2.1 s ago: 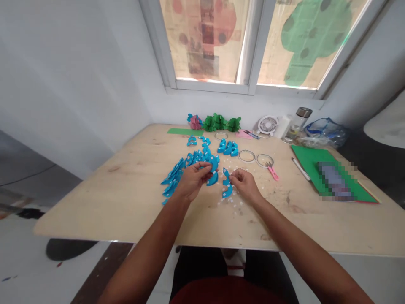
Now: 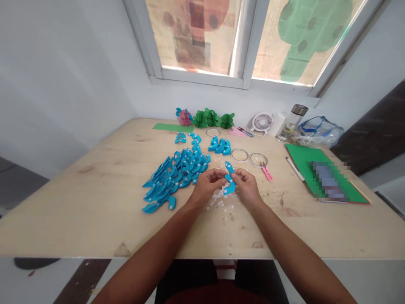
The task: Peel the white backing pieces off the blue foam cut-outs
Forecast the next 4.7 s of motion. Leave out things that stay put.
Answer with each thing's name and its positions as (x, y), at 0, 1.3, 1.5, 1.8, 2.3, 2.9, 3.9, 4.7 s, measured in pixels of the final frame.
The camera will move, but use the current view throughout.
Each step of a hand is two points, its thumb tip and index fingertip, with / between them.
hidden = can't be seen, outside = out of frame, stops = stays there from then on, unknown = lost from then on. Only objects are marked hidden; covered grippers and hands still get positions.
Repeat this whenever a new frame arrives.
left hand: (229, 181)/(227, 176) (229, 179)/(227, 178) (229, 180)/(227, 180) (229, 181)/(227, 180) (226, 176)/(224, 177) (223, 175)/(223, 179) (229, 181)/(228, 184) (227, 179)/(226, 182)

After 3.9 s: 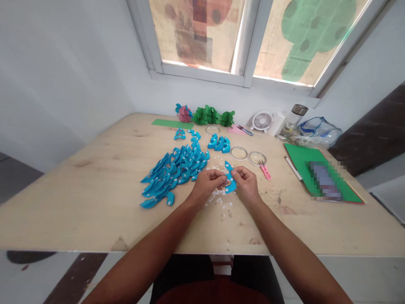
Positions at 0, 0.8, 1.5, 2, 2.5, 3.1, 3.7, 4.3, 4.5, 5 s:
blue curved foam cut-out: (230, 177) (229, 176) (230, 176) (227, 176) (227, 177) (225, 177) stops
left hand: (229, 179)/(228, 181) (227, 176)/(225, 179) (227, 176)/(227, 178) (222, 172)/(221, 168) (220, 171)/(222, 173) (222, 173)/(221, 166) (222, 173)/(225, 168) (220, 171)/(223, 172) stops
right hand: (232, 172)/(232, 175) (229, 174)/(230, 176) (229, 175)/(229, 178) (228, 176)/(227, 179) (227, 176)/(227, 180) (226, 179)/(225, 183) (226, 181)/(223, 183) (226, 183)/(223, 185) stops

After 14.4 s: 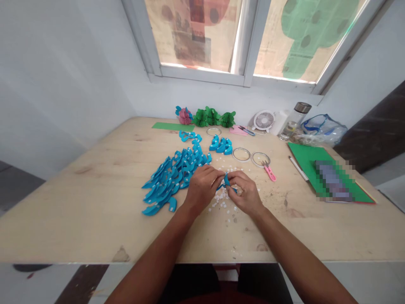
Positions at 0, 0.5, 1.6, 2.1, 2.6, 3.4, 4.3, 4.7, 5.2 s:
blue curved foam cut-out: (227, 181) (226, 183) (228, 183) (230, 182) (232, 182) (235, 181) (231, 188) stops
left hand: (223, 177)/(225, 177) (222, 178)/(224, 180) (213, 171)/(215, 171) (218, 176)/(222, 175) (219, 176)/(222, 176) (220, 175)/(221, 187) (227, 185)/(232, 175) (229, 189)/(230, 180) (229, 185)/(230, 180)
right hand: (230, 188)/(228, 190) (229, 189)/(227, 191) (230, 186)/(230, 189) (231, 183)/(233, 187) (231, 181)/(235, 186) (234, 181)/(236, 183) (230, 188)/(231, 190) stops

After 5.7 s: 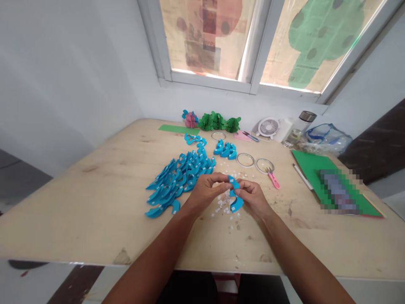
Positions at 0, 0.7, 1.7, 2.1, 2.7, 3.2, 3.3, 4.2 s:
blue curved foam cut-out: (235, 194) (235, 192) (233, 193) (232, 193) (233, 194) (238, 187) (237, 188) (235, 183)
left hand: (232, 185)/(234, 186) (233, 185)/(231, 186) (228, 182)/(230, 184) (227, 179)/(227, 184) (225, 177)/(225, 182) (235, 186)/(233, 189) (235, 186)/(233, 190) (233, 184)/(232, 186)

